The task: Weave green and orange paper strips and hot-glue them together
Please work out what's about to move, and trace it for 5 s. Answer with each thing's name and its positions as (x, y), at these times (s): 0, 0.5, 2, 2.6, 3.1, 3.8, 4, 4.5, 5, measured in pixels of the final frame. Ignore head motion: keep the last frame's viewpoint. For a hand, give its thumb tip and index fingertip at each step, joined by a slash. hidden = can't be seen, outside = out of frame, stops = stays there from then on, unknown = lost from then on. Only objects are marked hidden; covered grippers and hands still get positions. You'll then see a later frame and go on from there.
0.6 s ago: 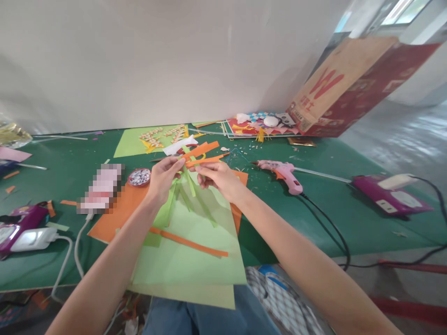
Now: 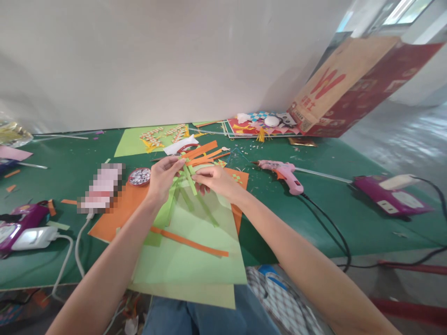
left hand: (190, 158)/(184, 161) (192, 160)/(186, 162) (192, 161)/(183, 162) (178, 149)/(185, 166) (198, 165)/(195, 174) (202, 163)/(196, 174) (200, 161)/(197, 172) (200, 165)/(197, 172) (201, 167)/(192, 169)
right hand: (189, 176)/(198, 188) (190, 172)/(190, 178) (187, 174)/(192, 183) (200, 166)/(192, 165) (205, 162)/(196, 158) (198, 163)/(204, 171) (199, 164)/(204, 172) (198, 164)/(203, 172) (200, 165)/(199, 171)

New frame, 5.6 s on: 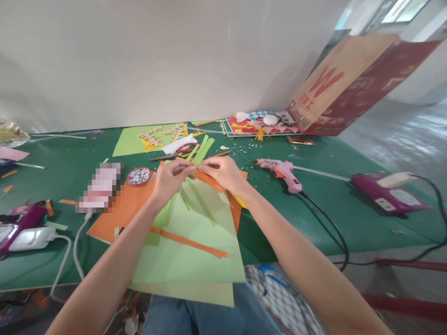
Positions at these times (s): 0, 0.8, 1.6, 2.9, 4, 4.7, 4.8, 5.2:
left hand: (201, 167)/(192, 168) (199, 166)/(196, 173) (196, 169)/(195, 171) (197, 165)/(194, 170) (188, 158)/(186, 162) (186, 156)/(186, 160) (185, 156)/(186, 160) (189, 158)/(187, 161)
right hand: (198, 166)/(197, 172) (199, 164)/(206, 172) (199, 162)/(208, 167) (203, 155)/(203, 161) (185, 175)/(199, 185) (189, 173)/(200, 183) (189, 172)/(200, 183) (186, 171)/(200, 184)

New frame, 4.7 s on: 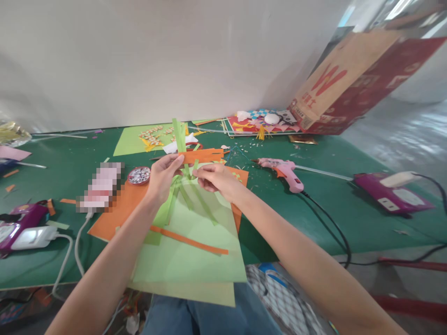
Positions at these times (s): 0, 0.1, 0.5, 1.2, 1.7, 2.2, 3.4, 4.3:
woven green and orange paper strips: (189, 167) (189, 167) (189, 167) (189, 167) (187, 165) (191, 167) (199, 170) (200, 168)
left hand: (186, 155)/(186, 159) (186, 155)/(187, 160) (190, 157)/(188, 161) (190, 157)/(188, 162) (185, 155)/(186, 160) (194, 160)/(192, 165) (203, 171)/(199, 176) (203, 173)/(197, 167)
right hand: (190, 172)/(201, 182) (189, 172)/(201, 182) (187, 171)/(201, 183) (186, 173)/(198, 186) (188, 173)/(200, 186) (188, 169)/(202, 185) (201, 159)/(206, 163) (204, 155)/(209, 157)

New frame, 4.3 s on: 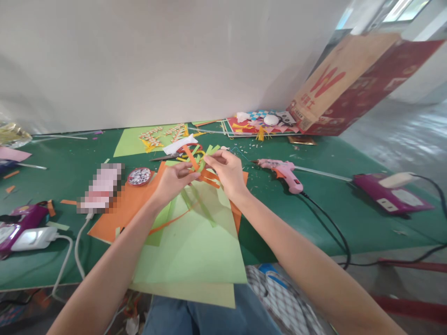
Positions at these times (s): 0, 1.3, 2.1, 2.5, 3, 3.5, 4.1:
left hand: (203, 174)/(197, 168) (196, 166)/(190, 166) (174, 149)/(178, 176) (201, 172)/(198, 160) (201, 171)/(198, 160) (200, 172)/(199, 163) (199, 171)/(199, 164)
right hand: (204, 156)/(209, 158) (192, 164)/(205, 173) (193, 164)/(207, 172) (197, 160)/(207, 168) stops

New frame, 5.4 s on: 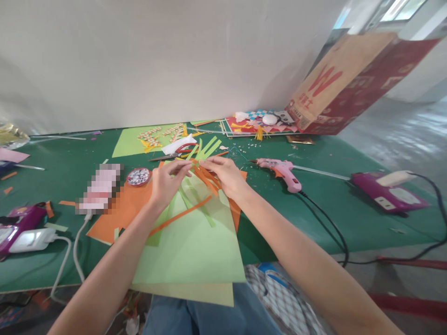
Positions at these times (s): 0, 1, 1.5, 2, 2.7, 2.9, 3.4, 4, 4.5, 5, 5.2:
left hand: (191, 165)/(193, 166) (191, 165)/(193, 161) (190, 164)/(193, 161) (192, 167)/(196, 163) (193, 167)/(194, 164) (189, 164)/(190, 162) (190, 163)/(191, 159) (193, 162)/(195, 156) (192, 163)/(194, 157) (194, 167)/(194, 159) (192, 166)/(194, 160)
right hand: (198, 161)/(203, 167) (195, 164)/(200, 169) (193, 165)/(198, 169) (196, 163)/(204, 170) (195, 164)/(202, 169) (193, 167)/(196, 170) (192, 169)/(196, 173) (192, 167)/(201, 171) stops

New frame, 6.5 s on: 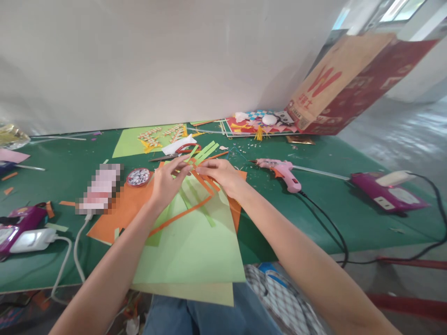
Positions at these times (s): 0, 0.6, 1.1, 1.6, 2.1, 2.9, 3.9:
left hand: (190, 165)/(191, 157) (193, 167)/(193, 159) (194, 167)/(194, 163) (192, 166)/(192, 164) (192, 166)/(192, 165) (194, 168)/(196, 165) (194, 170)/(198, 164)

